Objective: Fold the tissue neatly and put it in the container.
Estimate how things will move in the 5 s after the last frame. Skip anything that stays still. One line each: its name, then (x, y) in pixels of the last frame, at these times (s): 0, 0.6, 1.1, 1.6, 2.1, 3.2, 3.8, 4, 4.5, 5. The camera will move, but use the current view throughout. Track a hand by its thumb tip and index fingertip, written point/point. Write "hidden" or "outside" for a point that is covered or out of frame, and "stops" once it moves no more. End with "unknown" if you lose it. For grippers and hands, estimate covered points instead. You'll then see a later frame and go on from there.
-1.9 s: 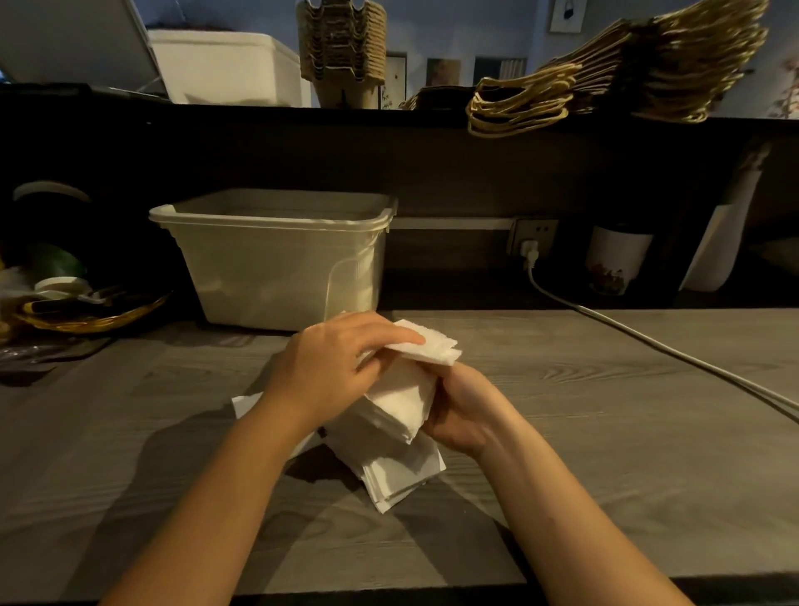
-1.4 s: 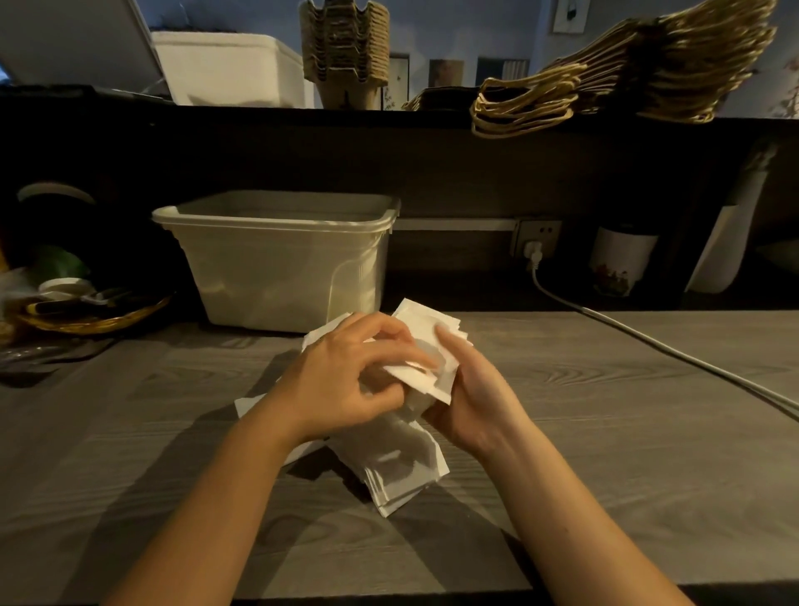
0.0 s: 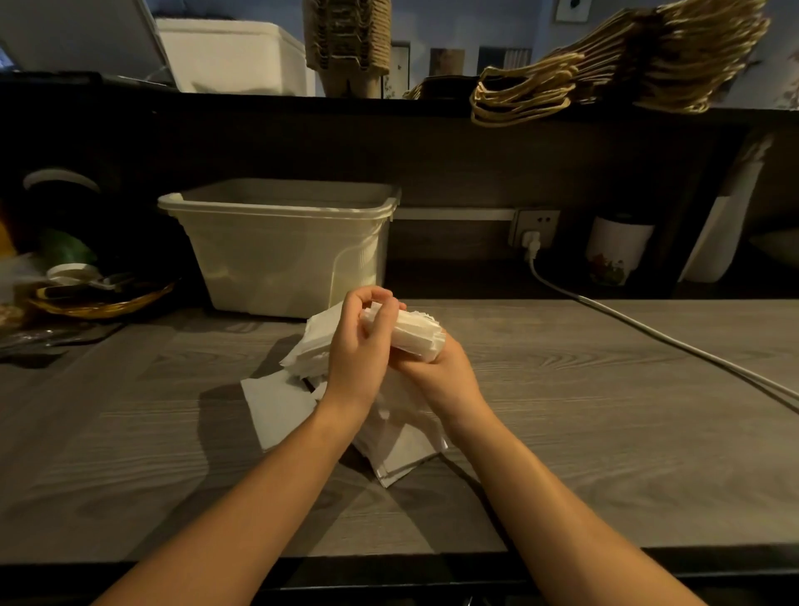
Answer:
stack of white tissues: (407, 344) (421, 340) (429, 346) (438, 312) (444, 338) (499, 387) (502, 385) (503, 386) (515, 386) (512, 383)
left hand: (390, 296)/(394, 289) (423, 308)/(423, 288) (425, 321)/(413, 308) (420, 314)/(420, 304) (432, 329)/(415, 298) (480, 392)/(470, 336) (481, 328)/(477, 327) (468, 342)/(463, 336) (482, 330)/(488, 323) (516, 397)/(504, 319)
right hand: (374, 350)/(379, 323) (385, 374)/(379, 337) (409, 339)/(408, 330) (445, 303)/(425, 292) (450, 334)/(453, 301) (510, 380)/(523, 312) (521, 415)/(516, 362) (524, 401)/(521, 363) (509, 394)/(528, 333) (517, 402)/(521, 366)

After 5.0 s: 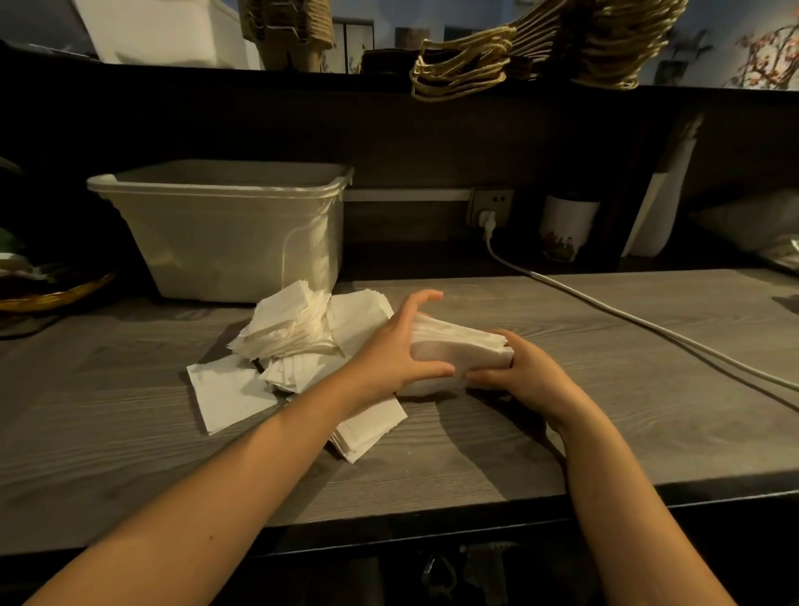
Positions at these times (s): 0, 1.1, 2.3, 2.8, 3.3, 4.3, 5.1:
stack of white tissues: (457, 352) (460, 353) (440, 328) (439, 313) (437, 313) (442, 298) (442, 298)
bunch of folded white tissues: (360, 319) (360, 319) (360, 319) (360, 319) (360, 319) (360, 319) (373, 304)
left hand: (459, 365)/(447, 291) (437, 362)/(435, 320) (448, 315)/(411, 290) (376, 293)/(367, 262) (383, 308)/(375, 281) (384, 316)/(376, 298) (379, 324)/(371, 288)
right hand: (462, 371)/(467, 337) (469, 373)/(470, 336) (451, 321)/(442, 322) (452, 299)/(459, 307) (460, 300)/(475, 284) (502, 268)/(476, 270) (428, 294)/(407, 317)

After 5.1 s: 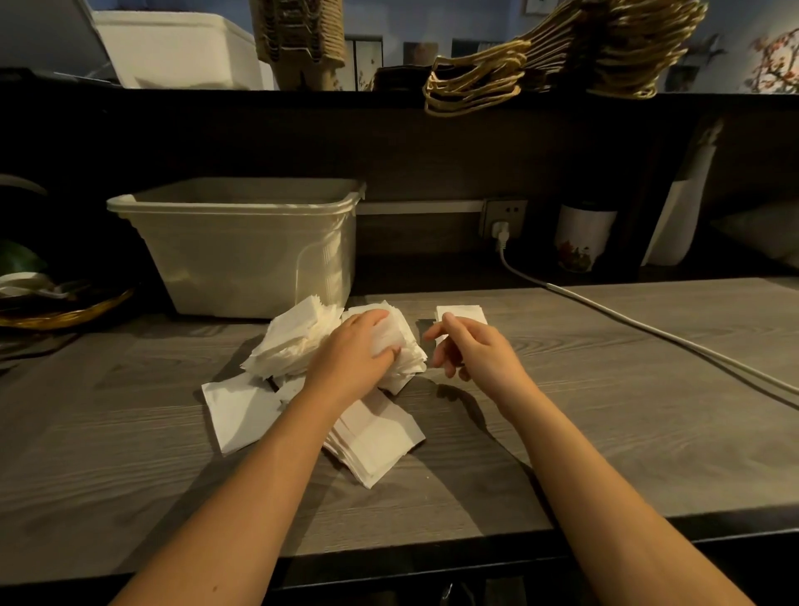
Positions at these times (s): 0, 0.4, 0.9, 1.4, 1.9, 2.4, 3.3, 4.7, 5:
bunch of folded white tissues: (393, 331) (392, 339) (382, 344) (446, 350) (459, 350) (455, 362) (458, 357) (458, 366) (482, 340)
left hand: (393, 341)/(385, 304) (373, 320)/(385, 311) (362, 305)/(363, 303) (447, 356)/(451, 347) (398, 374)/(399, 328) (374, 304)/(375, 321) (456, 372)/(485, 353) (434, 329)/(440, 335) (396, 339)/(388, 316)
right hand: (444, 311)/(422, 335) (433, 323)/(418, 337) (425, 334)/(414, 341) (445, 326)/(423, 334) (467, 317)/(452, 323) (448, 337)/(441, 335) (457, 318)/(411, 341) (444, 334)/(426, 344) (482, 325)/(473, 324)

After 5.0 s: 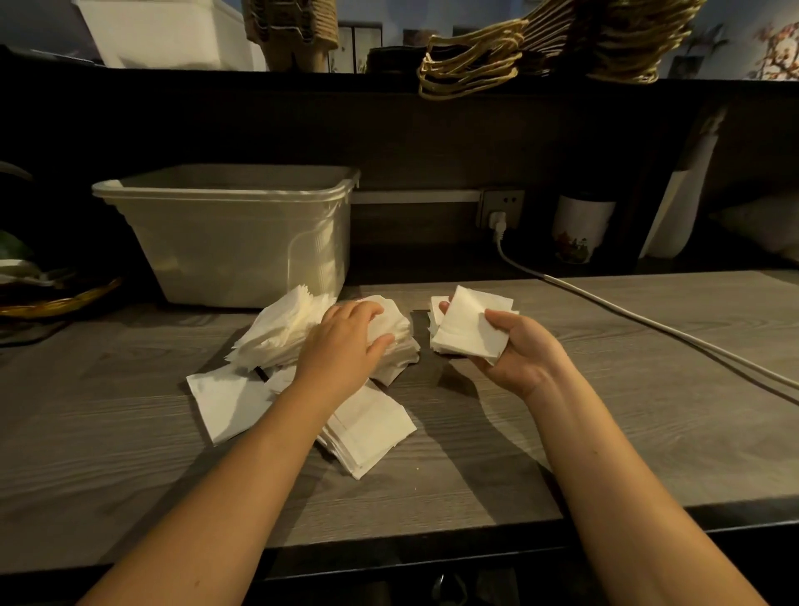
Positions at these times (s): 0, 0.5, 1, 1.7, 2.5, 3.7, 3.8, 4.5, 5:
bunch of folded white tissues: (473, 324) (472, 323) (469, 323) (448, 340) (448, 336) (447, 338) (447, 339) (461, 331) (461, 331)
left hand: (389, 327)/(382, 303) (386, 326)/(381, 313) (370, 314)/(373, 306) (340, 286)/(354, 298) (434, 333)/(453, 320) (450, 370)/(455, 348) (450, 373)/(455, 350) (393, 334)/(382, 305) (385, 329)/(383, 307)
right hand: (477, 313)/(468, 312) (477, 308)/(470, 307) (474, 308)/(464, 307) (450, 321)/(436, 321) (438, 317)/(409, 318) (443, 309)/(422, 316) (441, 315)/(422, 317) (459, 318)/(452, 317) (458, 316)/(452, 316)

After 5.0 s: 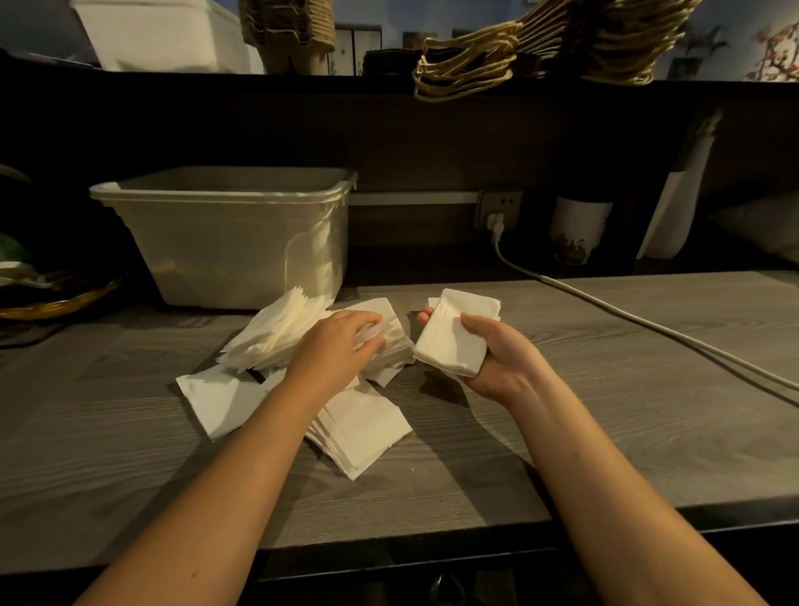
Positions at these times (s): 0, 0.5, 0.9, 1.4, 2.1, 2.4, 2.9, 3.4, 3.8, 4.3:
bunch of folded white tissues: (457, 332) (455, 332) (450, 336) (427, 349) (429, 347) (438, 336) (443, 333) (439, 344) (447, 337) (452, 335)
left hand: (381, 331)/(380, 309) (360, 324)/(380, 305) (348, 292)/(347, 293) (363, 272)/(370, 270) (413, 309)/(430, 303) (441, 343)/(452, 326) (443, 348)/(460, 335) (427, 331)/(414, 290) (382, 346)/(390, 316) (369, 336)/(386, 316)
right hand: (454, 317)/(448, 317) (454, 317)/(444, 313) (446, 319)/(437, 314) (425, 330)/(407, 334) (432, 324)/(411, 331) (441, 309)/(404, 316) (444, 305)/(412, 321) (422, 328)/(417, 331) (448, 314)/(430, 319) (453, 312)/(436, 316)

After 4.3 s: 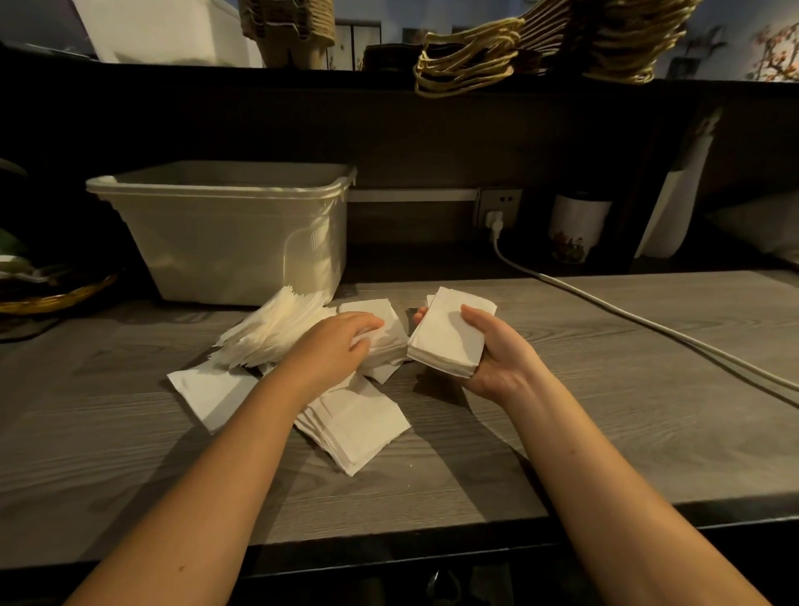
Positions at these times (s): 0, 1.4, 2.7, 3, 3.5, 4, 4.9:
bunch of folded white tissues: (451, 332) (435, 345) (444, 332) (445, 334) (444, 334) (446, 333) (437, 332)
left hand: (368, 332)/(385, 313) (411, 311)/(432, 295) (402, 304)/(392, 266) (373, 320)/(375, 297) (383, 333)/(386, 314) (373, 346)/(392, 314) (384, 342)/(389, 311)
right hand: (452, 309)/(435, 313) (439, 313)/(408, 323) (435, 314)/(420, 320) (445, 313)/(431, 322) (443, 314)/(430, 321) (446, 312)/(433, 321) (437, 313)/(429, 321)

